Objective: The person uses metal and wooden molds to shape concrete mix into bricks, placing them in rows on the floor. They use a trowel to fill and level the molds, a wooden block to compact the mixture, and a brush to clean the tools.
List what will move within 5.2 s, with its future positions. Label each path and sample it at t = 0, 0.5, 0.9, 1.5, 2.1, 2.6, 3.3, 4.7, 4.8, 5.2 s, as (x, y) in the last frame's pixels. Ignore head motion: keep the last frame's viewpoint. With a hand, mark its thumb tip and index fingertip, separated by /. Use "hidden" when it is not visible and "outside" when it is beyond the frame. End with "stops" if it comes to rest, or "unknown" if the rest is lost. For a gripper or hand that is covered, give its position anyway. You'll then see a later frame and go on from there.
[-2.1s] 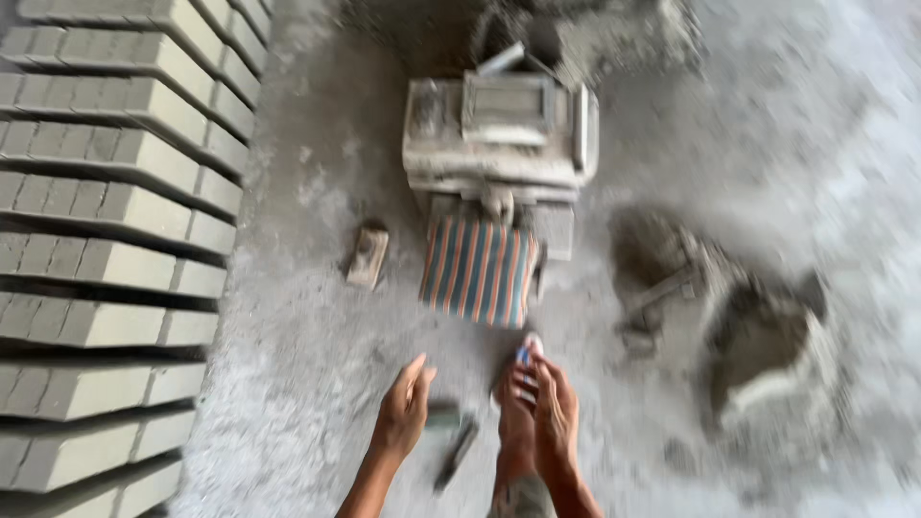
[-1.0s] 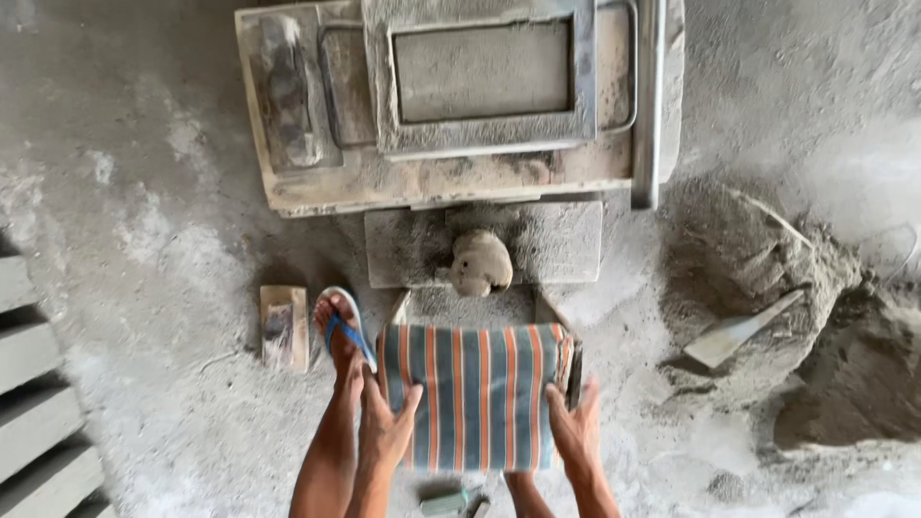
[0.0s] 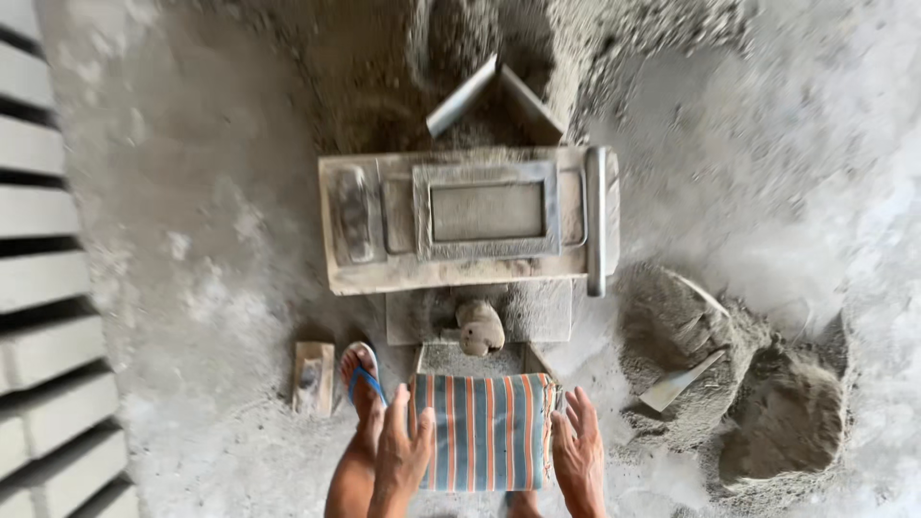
metal brick mold with handles: (486, 211) (486, 211) (486, 211) (490, 226) (499, 265) (505, 353) (499, 363) (501, 372) stops
freshly molded concrete brick: (486, 211) (486, 211) (486, 211) (489, 223) (495, 261) (501, 350) (499, 365) (505, 339) (506, 307) (432, 172)
left hand: (428, 417)/(403, 392) (493, 310)/(475, 293) (398, 225)/(387, 216) (389, 196)/(390, 207) (439, 183)/(432, 191) (419, 301)/(422, 322) (403, 324)/(414, 332) (424, 308)/(449, 313) (421, 278)/(447, 274) (256, 167)/(327, 160)
right hand: (560, 418)/(579, 395) (626, 272)/(615, 259) (587, 212)/(595, 193) (574, 198)/(571, 190) (588, 277)/(580, 279) (579, 336)/(547, 350) (598, 336)/(586, 356) (568, 322)/(544, 329) (569, 296)/(551, 304) (517, 130)/(507, 140)

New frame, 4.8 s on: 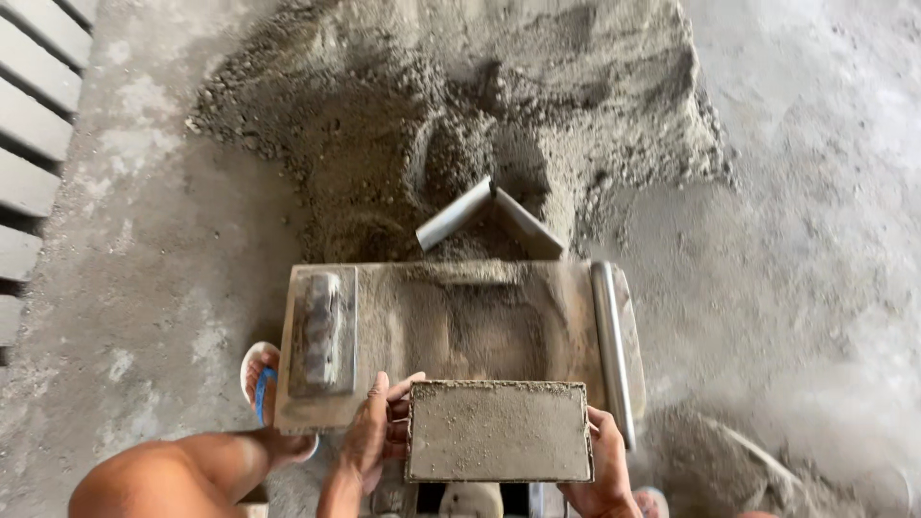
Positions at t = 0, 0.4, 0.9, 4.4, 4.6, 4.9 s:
freshly molded concrete brick: (498, 432) (396, 216) hidden hidden hidden hidden
left hand: (383, 383)/(421, 384) (142, 181)/(255, 195) unknown
right hand: (583, 418)/(560, 429) (493, 150)/(481, 166) unknown

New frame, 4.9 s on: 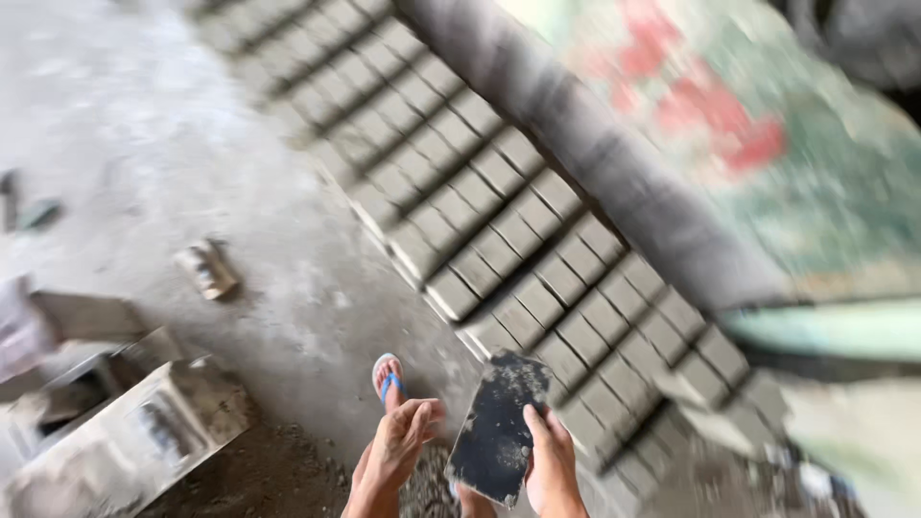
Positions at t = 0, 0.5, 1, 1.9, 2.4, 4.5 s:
black rectangular base plate: (498, 427) (41, 430) outside outside outside outside
green scrub brush: (39, 214) (39, 214) (39, 214) outside (21, 196) (92, 244)
left hand: (431, 415)/(445, 416) (98, 445)/(144, 425) outside outside outside (51, 233)/(60, 240)
right hand: (530, 414)/(521, 405) (161, 356)/(166, 344) (29, 299)/(40, 289) outside outside (19, 238)/(27, 245)

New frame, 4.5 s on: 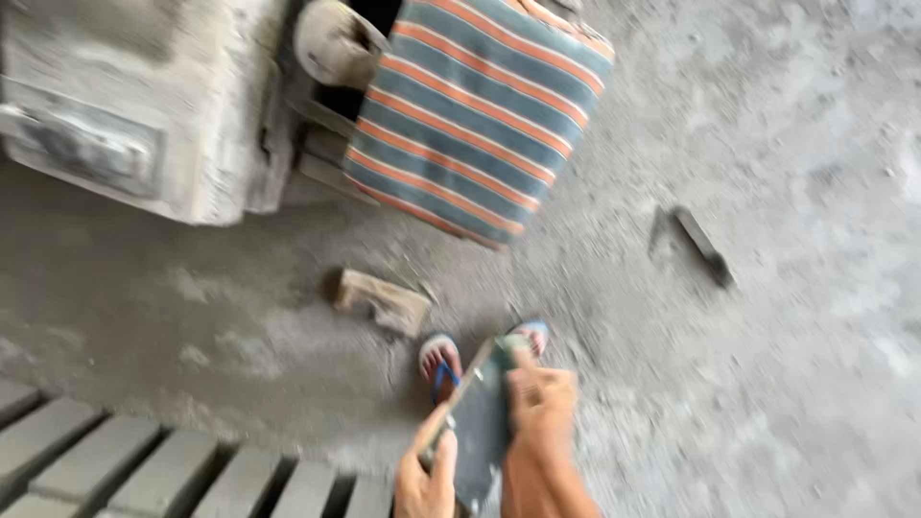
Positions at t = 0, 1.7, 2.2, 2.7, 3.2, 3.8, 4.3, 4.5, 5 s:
black rectangular base plate: (475, 424) (469, 324) stops
green scrub brush: (511, 360) (245, 417) (219, 432) (198, 505) (217, 386) (266, 486) (397, 418) (426, 367) (541, 338)
wooden block float with handle: (383, 302) (349, 438) (348, 410) (349, 375) (423, 417) (414, 382) (400, 371) (394, 348) (360, 318)
left hand: (449, 460)/(456, 434) outside (136, 501)/(171, 478) (170, 468)/(195, 445) (225, 478)/(250, 446) (255, 484)/(266, 451) (318, 397)/(294, 391) (345, 355)/(321, 363) (454, 349)/(433, 334)
right hand: (520, 404)/(523, 380) (225, 447)/(222, 413) (181, 468)/(158, 444) outside (169, 437)/(136, 423) outside (324, 444)/(332, 421) (396, 357)/(391, 375) (540, 342)/(523, 333)

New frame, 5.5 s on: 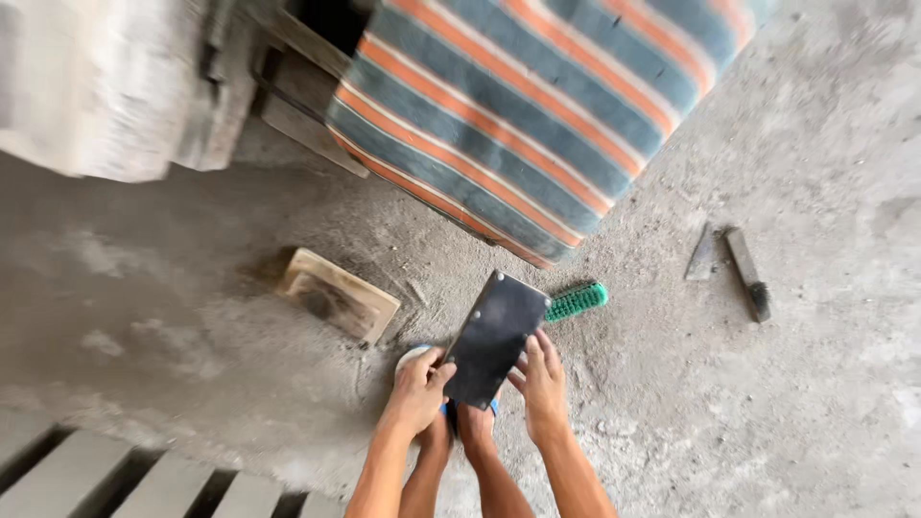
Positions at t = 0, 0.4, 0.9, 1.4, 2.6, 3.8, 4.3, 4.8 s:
metal brick mold with handles: (309, 43) (309, 43) (309, 43) (309, 43) (309, 43) (309, 43) (309, 43) outside
black rectangular base plate: (494, 340) (341, 462) hidden hidden hidden outside outside outside
left hand: (454, 375)/(460, 367) outside/(265, 419) unknown

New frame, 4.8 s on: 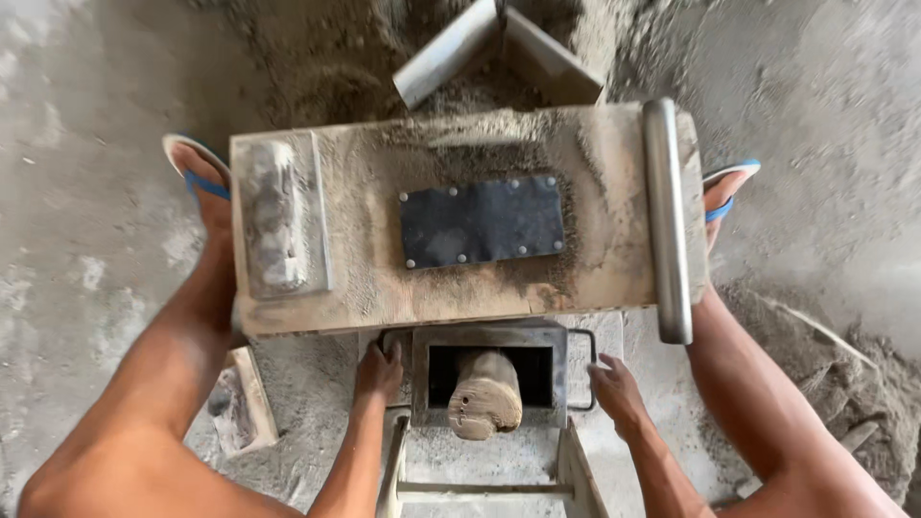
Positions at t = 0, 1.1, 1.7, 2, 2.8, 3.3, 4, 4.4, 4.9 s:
metal brick mold with handles: (489, 374) (492, 229) stops
metal scraper plate: (446, 55) (446, 55) (446, 55) (463, 18) (368, 78) (392, 22) outside outside (460, 117)
metal scraper plate: (553, 60) (553, 60) (553, 60) (546, 48) (510, 62) (517, 35) outside (572, 29) (524, 195)
left hand: (396, 348)/(387, 357) (317, 174)/(328, 205) (312, 91)/(311, 90) (464, 37)/(443, 34) (372, 73)/(370, 91) (397, 23)/(393, 43) outside outside (406, 105)/(440, 112)
right hand: (591, 372)/(600, 364) (672, 167)/(633, 203) (680, 97)/(672, 101) (556, 17)/(569, 3) (510, 42)/(515, 64) (525, 57)/(529, 45) (628, 26)/(608, 26) (617, 63)/(588, 85) (590, 148)/(585, 157)

